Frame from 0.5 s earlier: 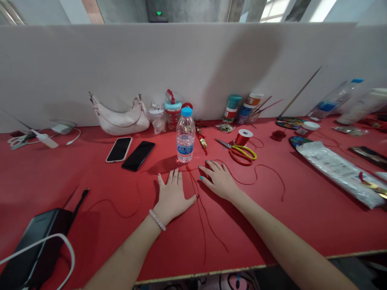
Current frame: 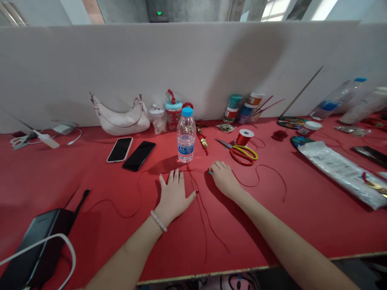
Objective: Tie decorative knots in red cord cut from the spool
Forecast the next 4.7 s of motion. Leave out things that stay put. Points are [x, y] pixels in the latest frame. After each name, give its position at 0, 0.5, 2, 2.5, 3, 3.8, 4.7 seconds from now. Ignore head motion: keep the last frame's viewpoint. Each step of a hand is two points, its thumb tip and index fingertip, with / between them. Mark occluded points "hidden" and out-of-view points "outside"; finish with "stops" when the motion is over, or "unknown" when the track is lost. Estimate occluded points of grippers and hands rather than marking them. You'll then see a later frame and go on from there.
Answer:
left hand: [195, 189]/[184, 173] [200, 187]/[195, 177] unknown
right hand: [213, 171]/[210, 173] [204, 174]/[203, 172] [214, 172]/[209, 170] [213, 173]/[206, 173] [211, 173]/[206, 172] [209, 195]/[208, 194] [211, 189]/[210, 191]

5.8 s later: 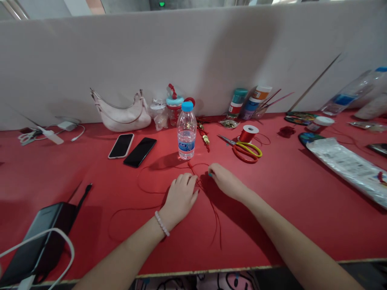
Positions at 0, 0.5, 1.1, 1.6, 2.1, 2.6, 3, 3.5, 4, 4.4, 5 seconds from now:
left hand: [196, 189]/[195, 180] [184, 186]/[176, 168] [175, 186]/[175, 186] [168, 181]/[170, 182] [155, 174]/[155, 171] [170, 177]/[172, 177] [156, 174]/[156, 174] [161, 173]/[163, 173] [156, 171]/[156, 168] [183, 173]/[185, 171] [181, 169]/[181, 170]
right hand: [213, 174]/[210, 176] [243, 152]/[244, 147] [208, 172]/[206, 176] [224, 159]/[223, 159] [235, 153]/[232, 150] [213, 169]/[209, 169] [222, 163]/[218, 163] [218, 168]/[216, 169] [220, 169]/[217, 163] [204, 170]/[201, 169] [205, 164]/[203, 165]

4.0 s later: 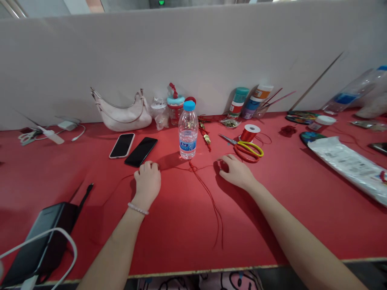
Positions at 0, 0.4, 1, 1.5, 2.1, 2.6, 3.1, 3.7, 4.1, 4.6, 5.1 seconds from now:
left hand: [158, 171]/[157, 168] [184, 173]/[186, 170] [182, 169]/[182, 170] [179, 170]/[179, 171] [178, 170]/[177, 171] [179, 170]/[179, 168] [184, 167]/[190, 162] [182, 168]/[187, 165] [169, 170]/[171, 172] [188, 166]/[188, 164] [188, 173]/[190, 170]
right hand: [222, 169]/[218, 162] [206, 170]/[202, 169] [207, 164]/[204, 164] [209, 167]/[198, 163] [208, 171]/[192, 168] [209, 171]/[194, 167] [208, 171]/[195, 166] [212, 168]/[200, 163] [216, 161]/[209, 158] [190, 185]/[187, 173] [244, 161]/[241, 158]

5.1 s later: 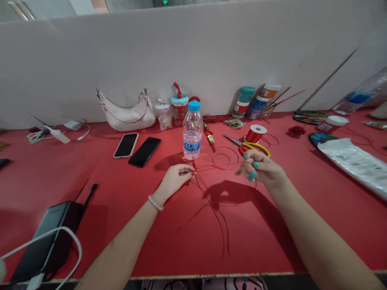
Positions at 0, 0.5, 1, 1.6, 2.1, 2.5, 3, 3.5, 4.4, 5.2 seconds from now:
left hand: [192, 174]/[194, 171] [184, 176]/[187, 176] [193, 179]/[198, 178] [198, 183]/[203, 179] [201, 189]/[195, 189] [195, 185]/[189, 181] [192, 183]/[192, 185] [192, 182]/[193, 184] [189, 173]/[190, 175] [127, 163]/[126, 162]
right hand: [251, 163]/[247, 160] [244, 176]/[236, 172] [233, 164]/[228, 164] [245, 157]/[242, 159] [249, 144]/[249, 142] [223, 183]/[221, 186] [218, 185]/[217, 187] [216, 187]/[213, 189] [211, 185]/[209, 185] [216, 177]/[220, 167]

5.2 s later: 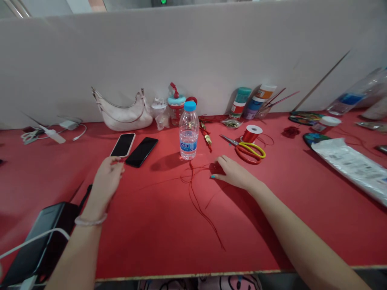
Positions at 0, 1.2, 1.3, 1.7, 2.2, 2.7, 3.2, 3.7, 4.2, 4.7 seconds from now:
left hand: [123, 163]/[123, 162] [179, 190]/[179, 174] [178, 193]/[175, 175] [177, 188]/[166, 171] [195, 187]/[179, 165] [195, 186]/[185, 167] [194, 185]/[187, 167] [195, 187]/[187, 167] stops
right hand: [212, 176]/[216, 167] [214, 166]/[211, 167] [217, 165]/[214, 167] [224, 163]/[220, 163] [223, 164]/[219, 165] [224, 164]/[220, 165] [225, 165]/[220, 166] [215, 166]/[212, 163] [200, 177]/[194, 172] [200, 177]/[197, 174]

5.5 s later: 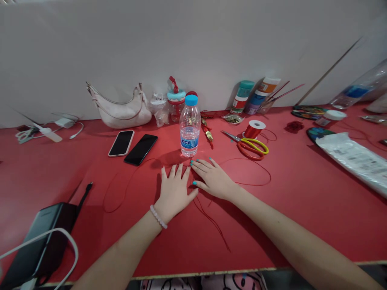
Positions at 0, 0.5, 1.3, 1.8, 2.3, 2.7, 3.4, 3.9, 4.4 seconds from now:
left hand: [197, 187]/[189, 167] [197, 188]/[191, 170] [209, 196]/[210, 198] [130, 194]/[130, 200] unknown
right hand: [194, 181]/[190, 166] [198, 174]/[192, 168] [212, 164]/[209, 166] [215, 164]/[211, 164] [218, 164]/[216, 166] [211, 168]/[211, 165] [206, 190]/[203, 190] [207, 187]/[200, 189] [209, 173]/[206, 176]

